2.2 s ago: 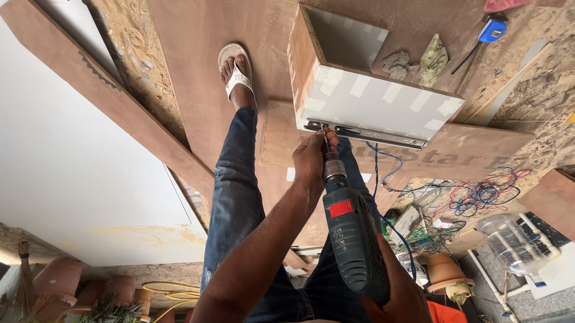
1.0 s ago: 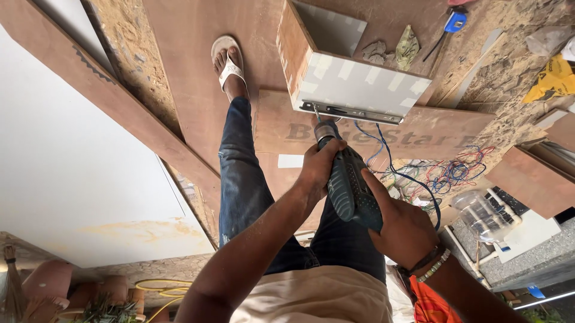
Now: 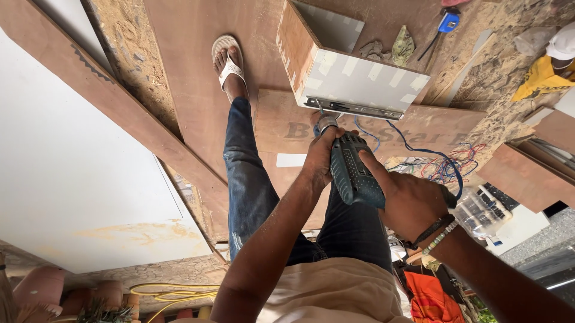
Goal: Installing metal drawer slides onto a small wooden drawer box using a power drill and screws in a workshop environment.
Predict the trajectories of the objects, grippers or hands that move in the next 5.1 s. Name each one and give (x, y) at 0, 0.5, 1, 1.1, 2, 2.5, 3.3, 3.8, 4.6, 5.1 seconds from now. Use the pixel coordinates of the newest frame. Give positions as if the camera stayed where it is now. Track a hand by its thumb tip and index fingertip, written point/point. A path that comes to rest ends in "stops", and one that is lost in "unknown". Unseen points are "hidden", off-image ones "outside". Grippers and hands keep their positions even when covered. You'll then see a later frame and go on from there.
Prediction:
dark green corded power drill: (354, 167) (356, 170) (443, 191) (436, 171) (375, 129) (369, 136) stops
small white wooden drawer box with taped edges: (346, 65) (346, 65) (346, 65) (346, 65) (354, 62) (354, 88) (372, 111) (368, 98) (316, 81) (319, 85)
left hand: (339, 130)/(346, 130) (339, 130)/(361, 134) (395, 123)/(391, 97) (406, 103)/(412, 62) (365, 83)/(365, 51) (372, 127)/(366, 106) (382, 103)/(369, 90) (414, 61)/(401, 60) (314, 121)/(321, 109) (332, 124)/(326, 129)
right hand: (380, 212)/(364, 149) (397, 200)/(365, 158) (429, 222)/(457, 197) (422, 192)/(446, 175) (349, 141)/(359, 130) (346, 93)/(330, 98) (367, 150)/(372, 140) (358, 146)/(361, 141) (380, 125)/(360, 134) (394, 116)/(374, 119)

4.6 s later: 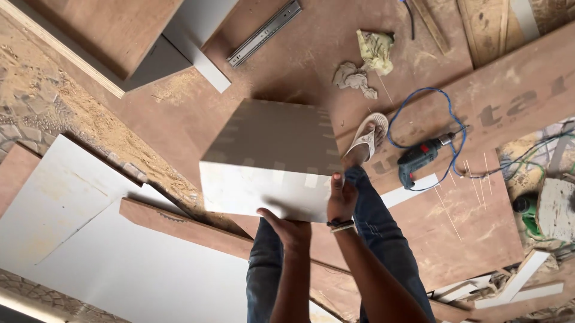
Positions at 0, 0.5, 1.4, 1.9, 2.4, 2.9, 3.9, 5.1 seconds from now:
small white wooden drawer box with taped edges: (271, 161) (286, 158) (292, 156) (283, 150) stops
metal telescopic drawer slide: (264, 33) (264, 33) (264, 33) (270, 40) (278, 47) (359, 158) outside outside
left hand: (258, 212)/(278, 189) (297, 196)/(310, 197) (229, 174)/(216, 166) (200, 163)/(184, 149) (179, 152)/(180, 146) (323, 206)/(318, 211) outside outside
right hand: (340, 174)/(335, 190) (349, 157)/(345, 164) (311, 106)/(322, 95) (262, 46)/(266, 35) (277, 62)/(266, 47) (350, 182)/(348, 145) outside outside

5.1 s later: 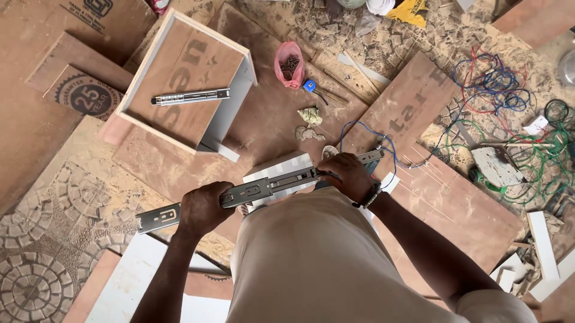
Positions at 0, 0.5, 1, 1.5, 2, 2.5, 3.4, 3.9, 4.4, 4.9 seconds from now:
metal telescopic drawer slide: (265, 188) (254, 189) (262, 187) (260, 183) (260, 182) (276, 161) (283, 152) (275, 154) (277, 159) (282, 158)
left hand: (231, 204)/(230, 190) (224, 204)/(223, 191) (235, 202)/(236, 186) (246, 199)/(240, 185) (253, 195)/(249, 181) (274, 178)/(272, 166) (283, 175)/(277, 162) (281, 174)/(275, 161) (260, 184)/(255, 171) (258, 183)/(256, 172)
right hand: (322, 178)/(321, 168) (316, 172)/(311, 161) (314, 179)/(314, 174) (321, 177)/(320, 173) (342, 163)/(340, 162) (309, 162)/(312, 161) (309, 157)/(311, 155) stops

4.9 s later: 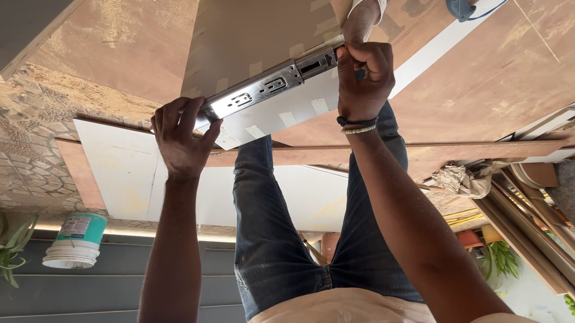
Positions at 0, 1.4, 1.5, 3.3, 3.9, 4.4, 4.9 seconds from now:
dark green corded power drill: (461, 9) (461, 9) (461, 9) outside (541, 15) (516, 116) (439, 177)
metal telescopic drawer slide: (262, 90) (251, 88) (250, 89) hidden (221, 112) stops
small screw: hidden hidden hidden hidden hidden outside (312, 131)
left hand: (217, 119)/(202, 98) (290, 89)/(271, 59) (291, 91)/(270, 58) outside outside outside (312, 151)/(332, 123)
right hand: (340, 47)/(347, 48) (338, 46)/(344, 42) (340, 45)/(345, 43) outside outside/(497, 27) (501, 132)/(456, 140) (406, 114)/(399, 112)

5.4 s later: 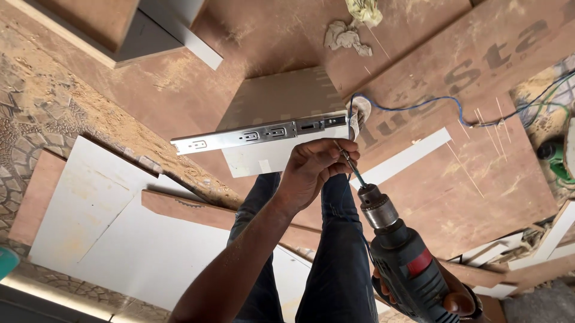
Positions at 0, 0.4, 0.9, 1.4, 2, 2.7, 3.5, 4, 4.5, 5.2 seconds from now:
dark green corded power drill: (409, 267) (401, 286) (397, 253) (413, 247) (410, 240) (400, 225) (386, 212) (386, 213) (379, 197) (368, 192)
small screw: (339, 146) (347, 167) (342, 146) (339, 137) (342, 137) (334, 132) (329, 126) (331, 126) (324, 120) (321, 115)
left hand: (332, 149)/(346, 148) (344, 162)/(355, 166) (338, 144)/(352, 144) (332, 138)/(347, 134) (324, 157)/(313, 142) (295, 147)/(283, 119) stops
right hand: (372, 194)/(372, 191) (359, 201)/(358, 196) (404, 306)/(420, 239) (412, 306)/(418, 257) (410, 299)/(430, 238) (402, 284)/(417, 225) (390, 270)/(409, 210) (390, 271)/(409, 211) (388, 252)/(406, 186) (384, 245)/(393, 173)

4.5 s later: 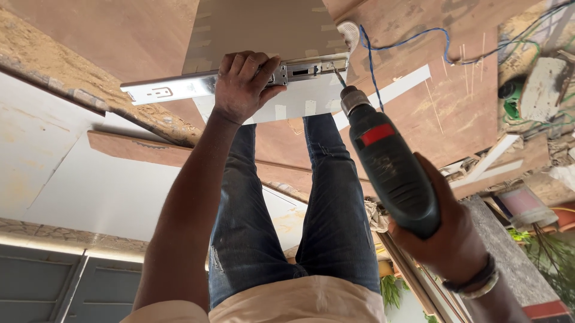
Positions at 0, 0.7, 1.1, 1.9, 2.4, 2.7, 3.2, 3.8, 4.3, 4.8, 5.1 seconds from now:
dark green corded power drill: (388, 163) (379, 161) (383, 164) (436, 78) (397, 41) (374, 49) (389, 56) stops
small white wooden drawer box with taped edges: (265, 49) (265, 49) (265, 49) (265, 49) (268, 43) (261, 38) (259, 45) (270, 53) (273, 48) stops
metal telescopic drawer slide: (238, 81) (239, 80) (237, 81) (260, 72) (274, 71) (269, 76) (261, 74) (226, 78) (211, 78) stops
left hand: (288, 92)/(277, 57) (286, 91)/(276, 58) (286, 91)/(276, 60) (329, 77)/(327, 44) (349, 74)/(349, 43) (343, 73)/(343, 44) (343, 72)/(344, 42) (238, 91)/(228, 60) (195, 95)/(183, 64) (200, 95)/(188, 63) (201, 93)/(189, 62)
right hand: (395, 223)/(423, 156) (394, 218)/(414, 142) (406, 222)/(384, 138) (423, 109)/(456, 80) (377, 77)/(401, 45) (361, 82)/(365, 59) (349, 62)/(345, 46) (344, 49)/(354, 40) (343, 44)/(353, 35) (310, 59)/(322, 47) (291, 70)/(290, 65)

